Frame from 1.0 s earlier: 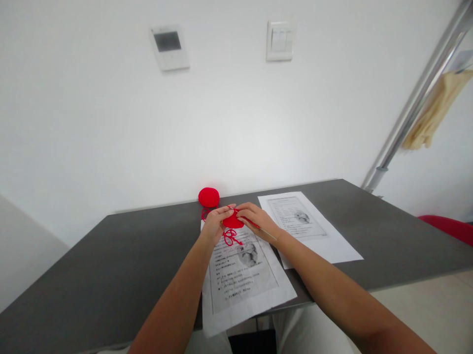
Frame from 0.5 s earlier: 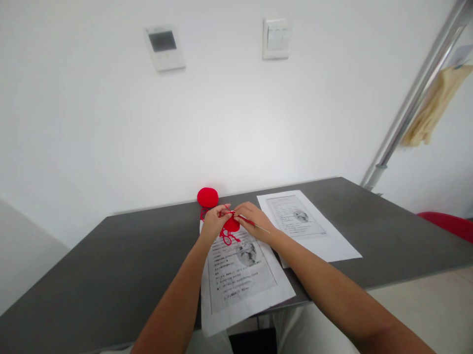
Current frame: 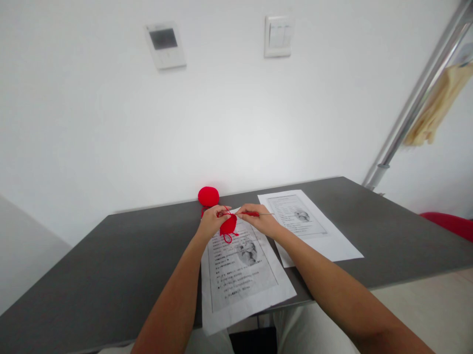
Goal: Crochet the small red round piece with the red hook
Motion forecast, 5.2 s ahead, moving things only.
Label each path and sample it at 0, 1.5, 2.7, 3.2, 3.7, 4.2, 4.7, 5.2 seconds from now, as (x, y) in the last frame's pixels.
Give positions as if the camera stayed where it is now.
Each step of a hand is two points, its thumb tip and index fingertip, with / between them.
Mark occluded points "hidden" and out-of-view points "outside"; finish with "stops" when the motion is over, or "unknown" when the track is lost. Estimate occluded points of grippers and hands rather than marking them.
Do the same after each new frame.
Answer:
small red round crochet piece: (228, 224) (234, 221) (228, 227) (218, 231) (214, 234) (213, 238) (214, 239) (218, 240)
left hand: (229, 216)/(233, 211) (236, 212)/(234, 205) (236, 220)/(238, 212) (226, 227)/(231, 220) (223, 230)/(230, 224) (222, 234)/(228, 229) (222, 236)/(227, 231) (226, 236)/(228, 230)
right hand: (239, 215)/(237, 217) (239, 214)/(234, 215) (237, 217)/(235, 218) (237, 219)/(235, 219) (236, 226)/(233, 228) (238, 229)/(234, 230) (237, 227)/(234, 228) (238, 225)/(237, 226)

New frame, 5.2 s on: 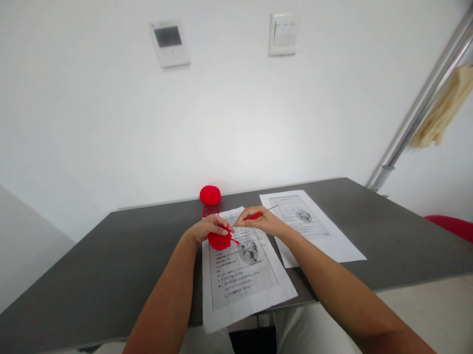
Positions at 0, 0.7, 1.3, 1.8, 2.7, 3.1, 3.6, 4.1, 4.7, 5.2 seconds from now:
small red round crochet piece: (220, 239) (228, 230) (233, 226) (236, 225) (232, 227) (231, 229) (231, 228) (234, 228) (234, 222) (233, 220)
red-handled crochet hook: (253, 216) (251, 218) (257, 210) (258, 209) (261, 207) (263, 208) (255, 214) (251, 220) (253, 221) (250, 225)
left hand: (228, 235)/(230, 229) (236, 226)/(238, 221) (236, 220)/(235, 218) (234, 218)/(236, 211) (234, 221)/(238, 208) (235, 222)/(239, 211) (235, 221)/(238, 210) (237, 220)/(239, 209) (237, 214)/(237, 205) (235, 212)/(238, 206)
right hand: (239, 225)/(238, 225) (237, 221)/(233, 221) (241, 212)/(239, 214) (242, 211)/(241, 212) (246, 209)/(244, 212) (246, 213)/(245, 215) (242, 217)/(243, 222) (239, 219)/(239, 224) (241, 219)/(235, 220) (237, 218)/(232, 216)

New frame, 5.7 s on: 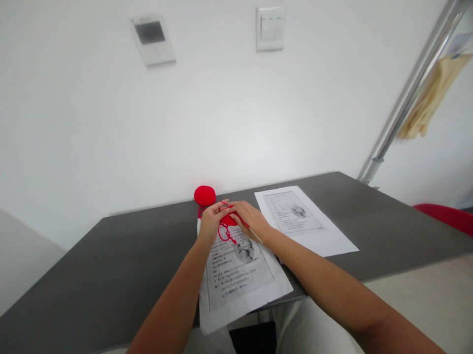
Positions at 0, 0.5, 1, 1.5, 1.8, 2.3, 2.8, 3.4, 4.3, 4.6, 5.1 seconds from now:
small red round crochet piece: (229, 219) (231, 222) (230, 223) (227, 223) (228, 222) (228, 224) (228, 223) (224, 225) (222, 226) (226, 223) (232, 218)
red-handled crochet hook: (243, 223) (246, 220) (246, 219) (247, 218) (247, 217) (248, 216) (258, 202) (256, 202) (247, 223) stops
left hand: (231, 209)/(229, 201) (231, 212)/(229, 200) (232, 214)/(231, 203) (229, 215)/(229, 204) (230, 214)/(229, 203) (231, 214)/(229, 205) (232, 215)/(233, 205) (229, 215)/(231, 206) (228, 218)/(231, 212) (230, 215)/(233, 209) (233, 209)/(230, 201)
right hand: (232, 216)/(228, 213) (233, 216)/(229, 216) (233, 216)/(229, 216) (234, 216)/(230, 217) (234, 216)/(231, 217) (234, 215)/(231, 218) (242, 204)/(240, 209) (243, 203)/(239, 207) (234, 222)/(225, 219) (234, 217)/(227, 215) (233, 213)/(227, 213)

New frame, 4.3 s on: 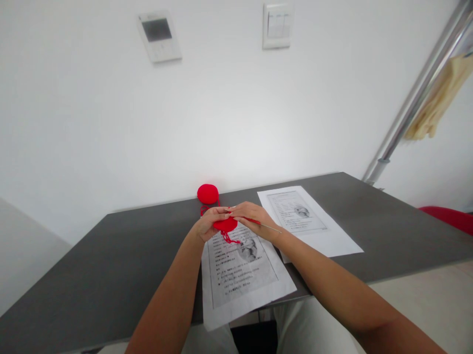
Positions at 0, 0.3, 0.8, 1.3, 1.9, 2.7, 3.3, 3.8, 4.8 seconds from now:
small red round crochet piece: (226, 224) (230, 222) (235, 217) (231, 218) (229, 221) (231, 225) (221, 227) (218, 240) (220, 247)
red-handled crochet hook: (251, 221) (252, 216) (250, 218) (248, 221) (252, 214) (253, 210) (256, 208) (253, 216) (254, 219)
left hand: (232, 216)/(234, 210) (234, 213)/(236, 207) (237, 207)/(234, 199) (235, 210)/(238, 205) (233, 214)/(236, 209) (238, 216)/(239, 213) (230, 220)/(234, 214) (229, 235)/(232, 231) (231, 245)/(233, 242)
right hand: (237, 221)/(229, 217) (237, 215)/(231, 214) (237, 212)/(231, 211) (236, 214)/(232, 213) (236, 212)/(233, 214) (237, 213)/(234, 214) (240, 213)/(235, 213) (241, 226)/(236, 227) (242, 234)/(238, 235)

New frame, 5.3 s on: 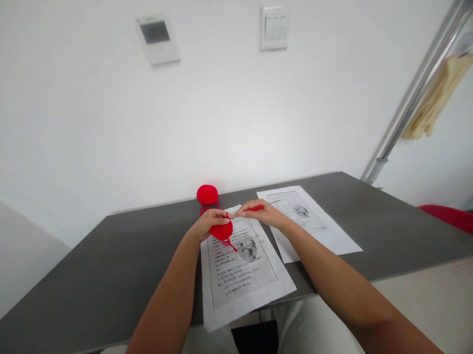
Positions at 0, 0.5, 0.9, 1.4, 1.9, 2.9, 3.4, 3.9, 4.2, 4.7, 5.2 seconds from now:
small red round crochet piece: (222, 229) (223, 239) (220, 246) (219, 241) (219, 243) (220, 242) (221, 231) (223, 228) (225, 226) (220, 225) (216, 232)
red-handled crochet hook: (255, 208) (253, 217) (254, 218) (254, 218) (254, 215) (256, 213) (257, 207) (256, 206) (255, 206) (257, 205) (259, 207)
left hand: (230, 222)/(231, 219) (233, 236)/(233, 232) (230, 243)/(233, 240) (230, 237)/(231, 233) (229, 239)/(231, 235) (231, 237)/(232, 232) (230, 224)/(231, 219) (230, 220)/(231, 214) (232, 218)/(230, 212) (229, 218)/(228, 220) (227, 223)/(226, 229)
right hand: (240, 215)/(237, 216) (241, 228)/(238, 229) (243, 232)/(239, 233) (242, 230)/(237, 231) (241, 227)/(239, 228) (243, 226)/(240, 226) (242, 213)/(240, 215) (240, 212)/(237, 212) (239, 209)/(236, 210) (241, 208)/(237, 209) (244, 216)/(241, 217)

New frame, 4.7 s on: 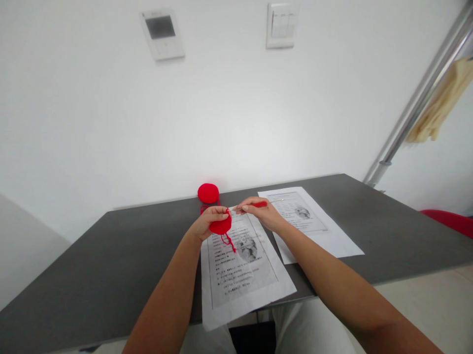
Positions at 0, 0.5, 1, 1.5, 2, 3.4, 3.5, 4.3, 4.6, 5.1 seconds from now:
small red round crochet piece: (221, 224) (216, 231) (227, 229) (230, 223) (231, 222) (232, 222) (231, 222) (232, 217) stops
left hand: (230, 217)/(229, 219) (228, 222)/(226, 228) (232, 220)/(229, 218) (236, 219)/(237, 209) (235, 215)/(235, 211) (235, 214)/(235, 211) (234, 214)/(234, 212) (233, 209)/(233, 204) stops

